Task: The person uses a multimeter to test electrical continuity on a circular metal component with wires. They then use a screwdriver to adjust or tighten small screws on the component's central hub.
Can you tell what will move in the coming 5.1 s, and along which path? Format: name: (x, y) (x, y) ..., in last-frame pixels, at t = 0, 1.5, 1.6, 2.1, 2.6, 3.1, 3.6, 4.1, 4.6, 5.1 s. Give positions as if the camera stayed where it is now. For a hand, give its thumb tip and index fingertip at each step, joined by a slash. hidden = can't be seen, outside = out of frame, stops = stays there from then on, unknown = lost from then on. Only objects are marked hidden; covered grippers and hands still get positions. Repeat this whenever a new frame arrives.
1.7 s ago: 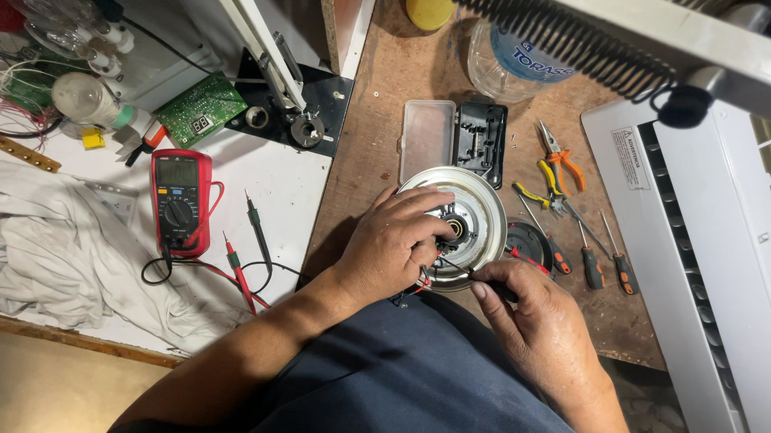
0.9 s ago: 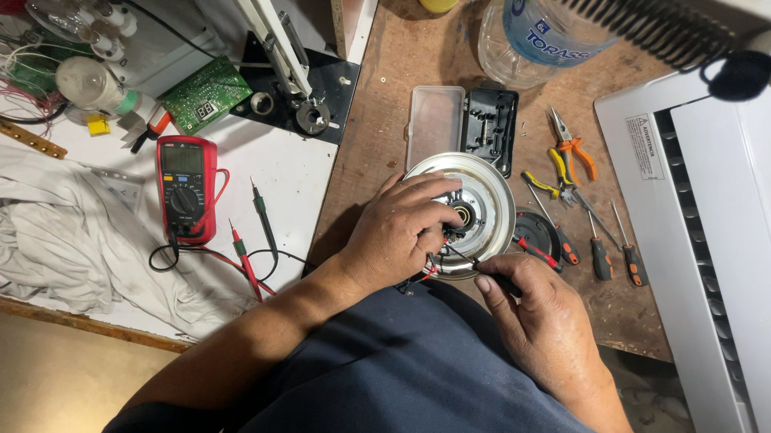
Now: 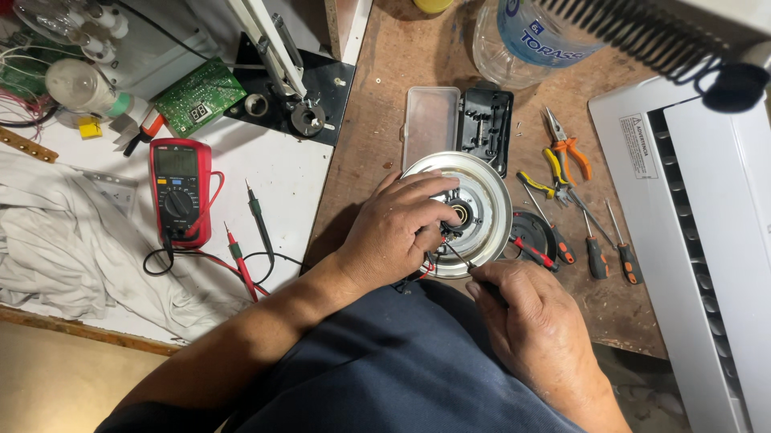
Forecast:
thin black screwdriver: (473, 269) (470, 267) (469, 268) (470, 269) (472, 268) (475, 269) (573, 280) (610, 258) (621, 272) (621, 272)
large gray and orange screwdriver: (594, 248) (594, 248) (594, 248) (594, 248) (594, 248) (594, 248) (594, 248) (594, 248) (594, 249) (632, 273)
right hand: (474, 289)/(481, 278) (474, 291)/(479, 276) (473, 289)/(479, 277) (474, 289)/(478, 275) (477, 291)/(483, 276) (479, 291)/(483, 276) (562, 316)/(550, 298) (591, 276)/(596, 265) (586, 274)/(606, 266) (641, 285)/(658, 277)

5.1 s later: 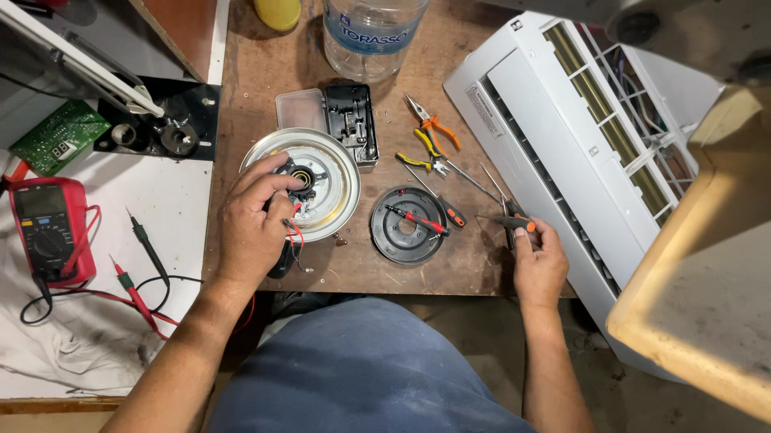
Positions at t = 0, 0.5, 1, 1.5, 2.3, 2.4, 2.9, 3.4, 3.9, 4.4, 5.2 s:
round metal kettle base with wires: (300, 184) (305, 191) (304, 188) (305, 193) (311, 198) (310, 197) (313, 192) stops
large gray and orange screwdriver: (506, 221) (505, 217) (484, 220) (353, 247) (354, 244) (356, 244) (355, 239) (350, 240) (340, 247) stops
left hand: (281, 198)/(299, 187) (287, 202)/(307, 194) (290, 199)/(306, 191) (291, 212)/(306, 201) (295, 213)/(313, 210) (294, 214)/(311, 209) (304, 208)/(319, 203) (304, 202)/(319, 196) (306, 199)/(321, 195) (304, 199)/(320, 192) (298, 201)/(314, 194)
right hand: (518, 231)/(530, 220) (493, 219)/(503, 219) (459, 205)/(464, 200) (331, 245)/(335, 239) (334, 245)/(341, 239) (336, 244)/(343, 242) (333, 235)/(344, 226) (326, 236)/(338, 227) (319, 245)/(323, 230) (323, 245)/(330, 230) (332, 251)/(335, 238)

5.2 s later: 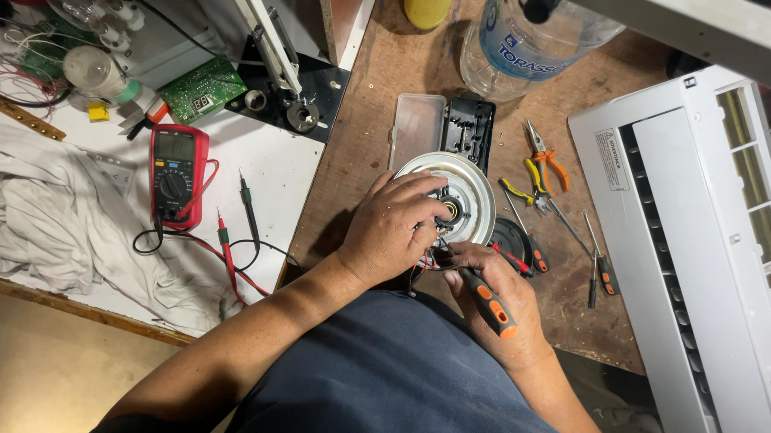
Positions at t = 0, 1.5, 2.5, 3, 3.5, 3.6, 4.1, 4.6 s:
large gray and orange screwdriver: (473, 284) (502, 280) (535, 250) (533, 248) (524, 267) (513, 275) (495, 270) (497, 267)
left hand: (426, 218)/(445, 216) (436, 220)/(443, 214) (452, 233)/(462, 219) (455, 232)/(466, 218) (461, 256)/(465, 201) (447, 227)/(461, 193) (439, 220)/(459, 194) (438, 221)/(458, 195)
right hand: (449, 278)/(456, 266) (472, 270)/(480, 258) (505, 237)/(495, 236) (509, 237)/(498, 236) (489, 256)/(496, 249) (477, 262)/(486, 252) (460, 256)/(472, 243) (465, 252)/(475, 240)

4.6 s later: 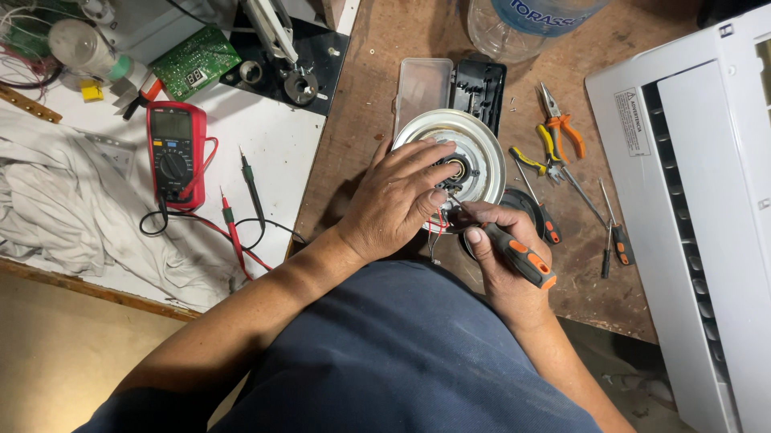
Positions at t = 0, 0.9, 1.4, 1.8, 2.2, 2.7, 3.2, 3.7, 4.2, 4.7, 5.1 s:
large gray and orange screwdriver: (504, 241) (497, 244) (497, 243) (501, 248) (613, 219) (580, 216) (574, 218) hidden hidden hidden hidden
red and black precision screwdriver: hidden (518, 219) (518, 219) (518, 219) (518, 219) (518, 219) (531, 222) (522, 230) (472, 201) (461, 204) (476, 195)
right hand: (471, 225)/(481, 213) (463, 231)/(474, 216) (464, 231)/(475, 215) (466, 234)/(477, 220) (593, 220)/(589, 236) (574, 226)/(590, 225) (537, 237)/(546, 229) (538, 235)/(568, 201) (491, 197)/(492, 169) (465, 196)/(468, 171) (469, 188)/(485, 164)

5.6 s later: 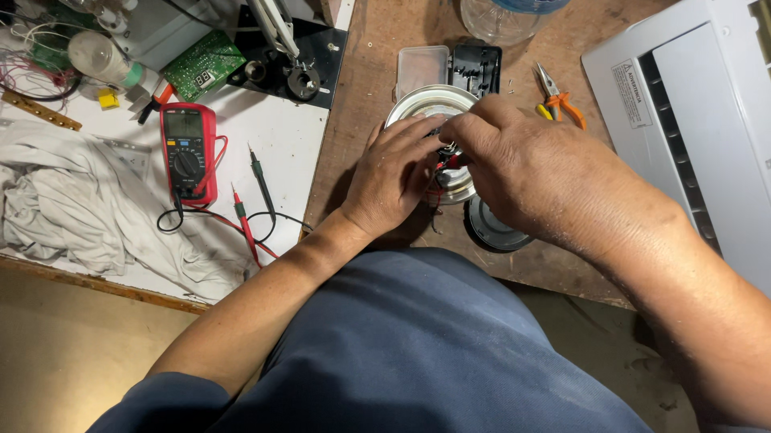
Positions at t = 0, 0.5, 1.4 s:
right hand: (482, 154)/(459, 136) (461, 151)/(473, 135) (448, 146)/(484, 127)

